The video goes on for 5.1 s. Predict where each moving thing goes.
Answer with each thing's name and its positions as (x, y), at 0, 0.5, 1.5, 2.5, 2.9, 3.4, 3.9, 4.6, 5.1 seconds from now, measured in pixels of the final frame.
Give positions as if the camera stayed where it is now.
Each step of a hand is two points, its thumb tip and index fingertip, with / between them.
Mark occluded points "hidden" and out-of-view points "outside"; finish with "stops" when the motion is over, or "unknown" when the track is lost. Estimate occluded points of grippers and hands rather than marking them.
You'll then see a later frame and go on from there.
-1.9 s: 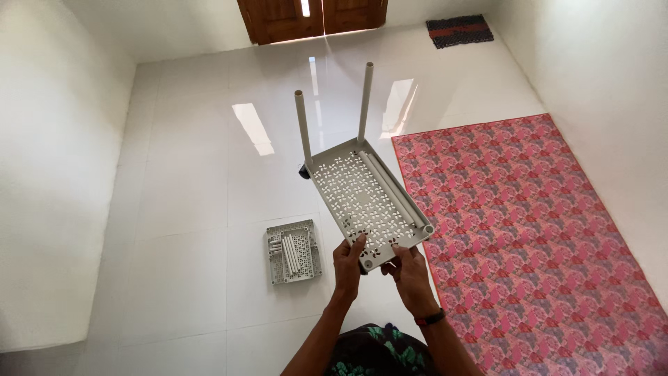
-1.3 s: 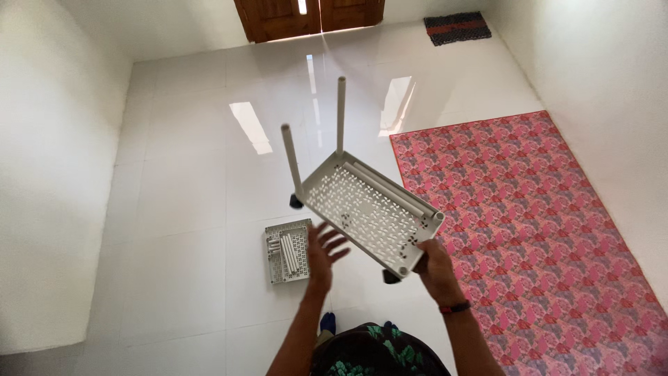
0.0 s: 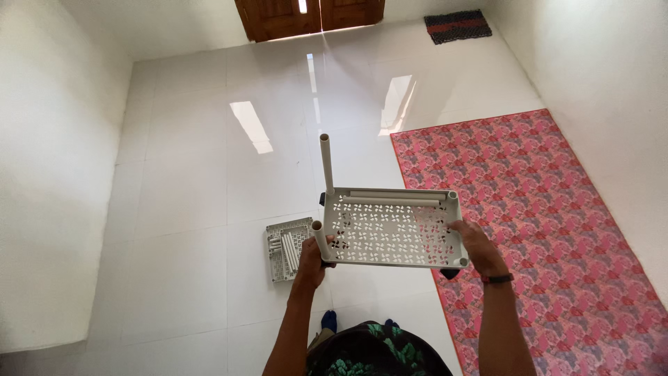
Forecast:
grey perforated cart tray with poles and wheels: (392, 229) (392, 221) (416, 223) (421, 226) (419, 223) (416, 222) (421, 229) (418, 227) (416, 228)
left hand: (331, 236)/(333, 244) (334, 234)/(344, 241) (362, 245)/(369, 246) (363, 249)/(363, 265) (361, 250)/(364, 264) (361, 247)/(365, 260) (363, 248)/(371, 260) (362, 252)/(360, 264) (357, 248)/(364, 252)
right hand: (452, 222)/(446, 229) (432, 216)/(441, 196) (356, 252)/(360, 270) (354, 248)/(360, 270) (351, 250)/(361, 272) (357, 246)/(355, 263) (350, 255)/(359, 270) (351, 250)/(365, 269) (352, 251)/(351, 260)

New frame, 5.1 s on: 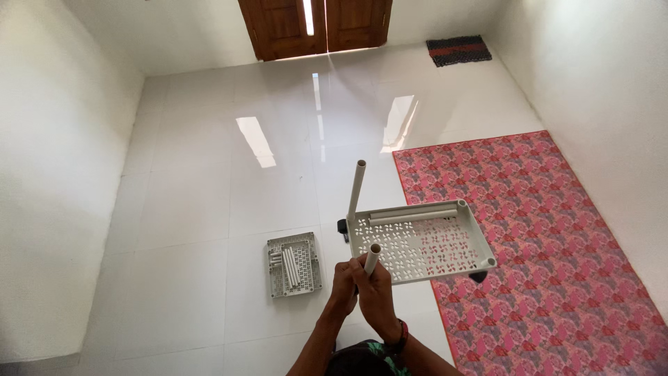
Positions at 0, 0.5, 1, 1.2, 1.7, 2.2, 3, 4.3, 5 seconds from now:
right hand: (356, 264)/(355, 274) (349, 273)/(357, 291) (358, 260)/(362, 284) (349, 267)/(357, 287) (356, 265)/(358, 278) (354, 267)/(356, 276) (352, 270)/(354, 271) (349, 262)/(351, 272) (346, 266)/(359, 284)

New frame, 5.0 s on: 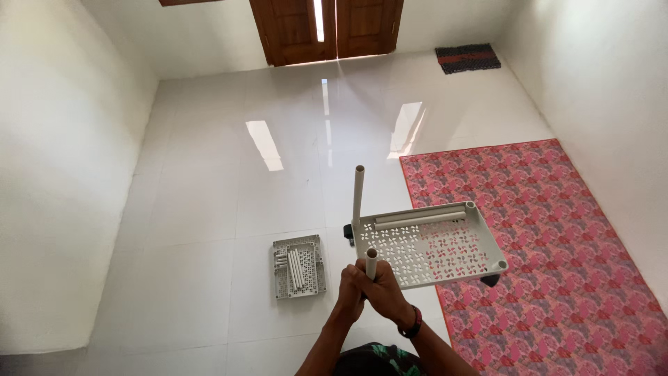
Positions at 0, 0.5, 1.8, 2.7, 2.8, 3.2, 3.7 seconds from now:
right hand: (351, 268)/(363, 287) (354, 267)/(352, 281) (360, 269)/(361, 285) (359, 268)/(364, 281) (362, 271)/(363, 280) (358, 275)/(360, 282) (359, 277)/(355, 276)

